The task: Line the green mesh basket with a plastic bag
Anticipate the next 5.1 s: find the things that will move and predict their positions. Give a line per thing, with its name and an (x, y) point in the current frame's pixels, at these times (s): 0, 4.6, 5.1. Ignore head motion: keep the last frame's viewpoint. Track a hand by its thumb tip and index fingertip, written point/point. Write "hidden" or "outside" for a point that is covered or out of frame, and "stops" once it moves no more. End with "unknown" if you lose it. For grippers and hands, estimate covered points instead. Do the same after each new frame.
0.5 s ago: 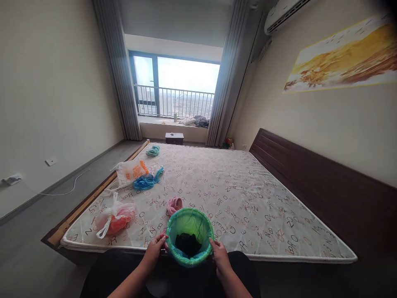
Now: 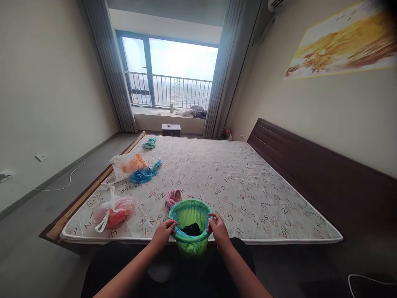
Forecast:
green mesh basket: (191, 228) (200, 201) (200, 201)
blue bag with red drawstring: (191, 224) (197, 219) (199, 227)
left hand: (178, 222)/(177, 226) (164, 207)/(162, 210) (175, 212)/(179, 215)
right hand: (207, 218)/(209, 216) (231, 208)/(232, 199) (222, 213)/(224, 208)

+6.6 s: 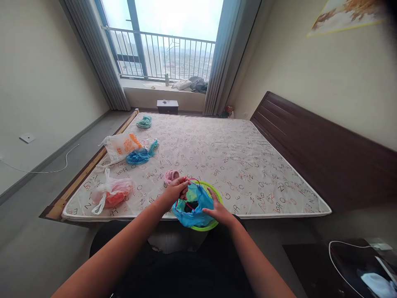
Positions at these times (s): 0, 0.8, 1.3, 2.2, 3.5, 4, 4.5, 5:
blue bag with red drawstring: (194, 207) (189, 205) (195, 210) (194, 210) (187, 205) (184, 208) (195, 213) (194, 200)
left hand: (191, 182)/(189, 185) (185, 175)/(179, 182) (167, 182)/(163, 192) (142, 205)/(142, 202) (153, 212)/(152, 208) (158, 224)/(147, 194) (192, 257)/(197, 252) (166, 239)/(170, 211)
right hand: (201, 211)/(203, 190) (182, 211)/(187, 193) (201, 199)/(200, 200) (207, 213)/(205, 196) (212, 220)/(219, 212) (210, 225)/(213, 216) (186, 241)/(201, 206) (193, 180)/(195, 188)

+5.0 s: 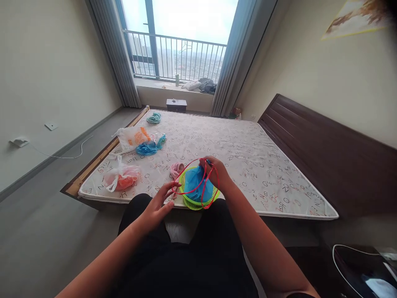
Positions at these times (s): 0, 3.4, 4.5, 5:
blue bag with red drawstring: (198, 184) (142, 184) stops
pink cloth: (177, 171) (177, 171) (212, 148) (200, 192)
left hand: (174, 200)/(178, 182) (185, 188)/(184, 184) (217, 145)/(227, 126) (187, 193)/(186, 185)
right hand: (199, 159)/(201, 167) (224, 223)/(219, 224) (218, 208)/(221, 197) (206, 199)/(204, 199)

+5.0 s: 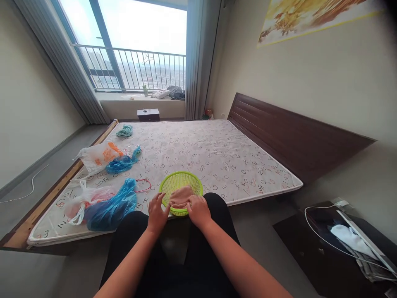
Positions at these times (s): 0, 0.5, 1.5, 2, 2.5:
green mesh basket: (181, 192) (177, 201) (179, 210) stops
pink cloth: (181, 197) (176, 206) (171, 212) (168, 215) (177, 214)
left hand: (169, 202)/(166, 194) (169, 220)/(169, 213) (174, 230)/(172, 222) stops
right hand: (190, 203)/(188, 203) (174, 214)/(176, 199) unknown

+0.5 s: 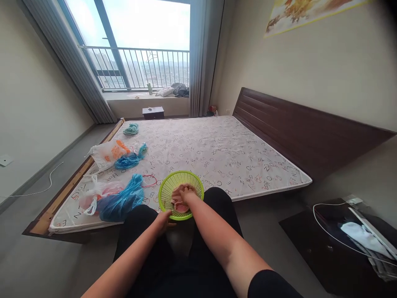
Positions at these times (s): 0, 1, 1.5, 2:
green mesh basket: (181, 195) (183, 203) stops
pink cloth: (180, 200) (175, 205) (173, 208) (181, 208)
left hand: (174, 213)/(174, 207) (178, 223)/(177, 215) stops

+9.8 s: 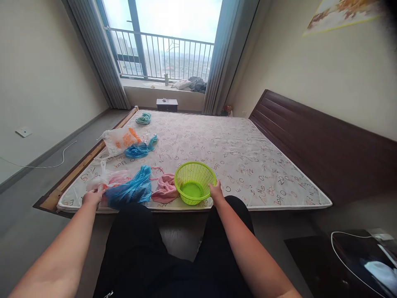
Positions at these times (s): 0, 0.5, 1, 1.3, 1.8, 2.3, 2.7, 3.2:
knotted white bag with red contents: (108, 183) (98, 176) (164, 211) (168, 224) (176, 230) (174, 223) (178, 231) (172, 222)
left hand: (108, 180)/(98, 189) (89, 178)/(79, 181) (146, 210)/(145, 216) (164, 214)/(162, 220) (169, 219)/(169, 215) (158, 209)/(156, 209) (167, 221)/(171, 210) (156, 208)/(154, 209)
right hand: (209, 184)/(213, 178) (208, 184)/(214, 175) (190, 197)/(187, 185) (171, 220)/(169, 202) (180, 213)/(174, 211) (179, 216)/(174, 202) (176, 215)/(172, 215) (182, 204)/(184, 204)

